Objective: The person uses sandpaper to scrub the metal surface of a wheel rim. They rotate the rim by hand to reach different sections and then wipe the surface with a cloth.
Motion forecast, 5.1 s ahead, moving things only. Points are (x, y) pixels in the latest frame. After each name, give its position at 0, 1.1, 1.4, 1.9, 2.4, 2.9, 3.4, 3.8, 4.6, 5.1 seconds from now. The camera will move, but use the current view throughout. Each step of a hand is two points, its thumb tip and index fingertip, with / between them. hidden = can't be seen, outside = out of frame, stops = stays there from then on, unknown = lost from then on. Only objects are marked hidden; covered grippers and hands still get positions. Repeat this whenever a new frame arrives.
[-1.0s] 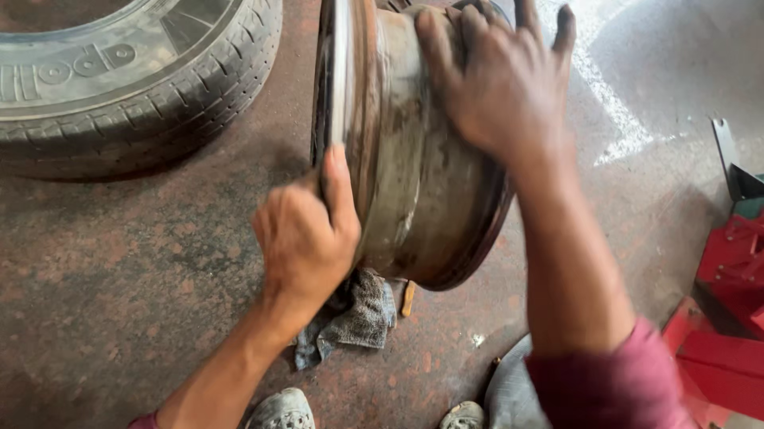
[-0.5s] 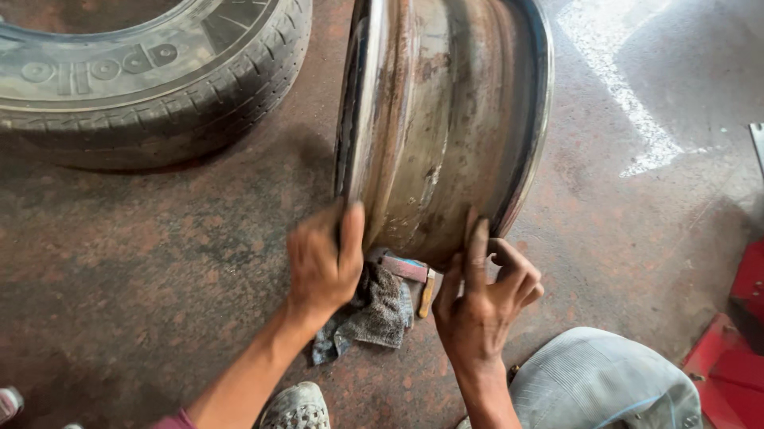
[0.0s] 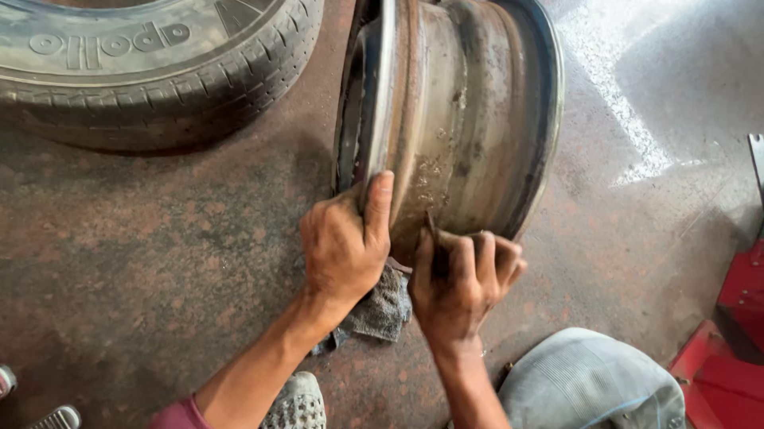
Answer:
rusty steel wheel rim: (448, 125) (455, 118) (450, 118) (453, 125) (455, 123) (456, 144) (446, 144) (446, 116) (456, 123) (460, 114)
folded brown sandpaper: (436, 242) (483, 142) (453, 168) (466, 176) (430, 176) (469, 96) (460, 61) (470, 197) (509, 166) (504, 200)
left hand: (386, 180)/(385, 222) (383, 210)/(370, 202) (384, 175)/(374, 208) (406, 183)/(397, 210) (396, 166)/(403, 185) (391, 203)/(394, 215) (393, 201)/(390, 213) (392, 176)/(395, 198) (395, 179)/(391, 207) (403, 112)/(381, 169)
right hand: (425, 219)/(441, 233) (479, 118)/(506, 98) (449, 162)/(478, 139) (464, 172)/(483, 177) (433, 178)/(439, 161) (458, 86)/(471, 74) (440, 48)/(444, 35) (436, 195)/(461, 157) (469, 196)/(519, 142) (450, 199)/(510, 148)

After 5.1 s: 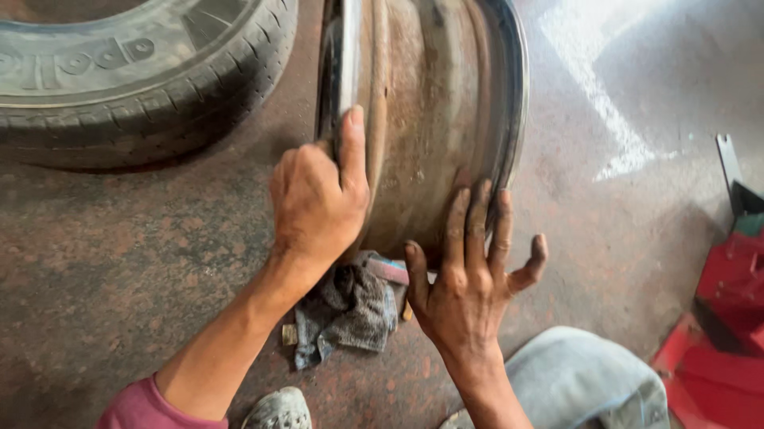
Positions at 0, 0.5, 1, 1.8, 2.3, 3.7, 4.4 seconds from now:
rusty steel wheel rim: (420, 125) (416, 119) (423, 152) (419, 136) (417, 124) (410, 175) (401, 177)
folded brown sandpaper: (469, 209) hidden hidden hidden (462, 321) (423, 354) (423, 354)
grey cloth rag: (346, 312) (346, 312) (346, 312) (346, 312) (346, 312) (390, 43) (409, 170)
left hand: (364, 126)/(348, 182) (352, 234)/(350, 219) (351, 143)/(325, 200) (344, 210)/(339, 226) (349, 208)/(336, 220) (341, 273)/(346, 258) (309, 325)/(319, 303)

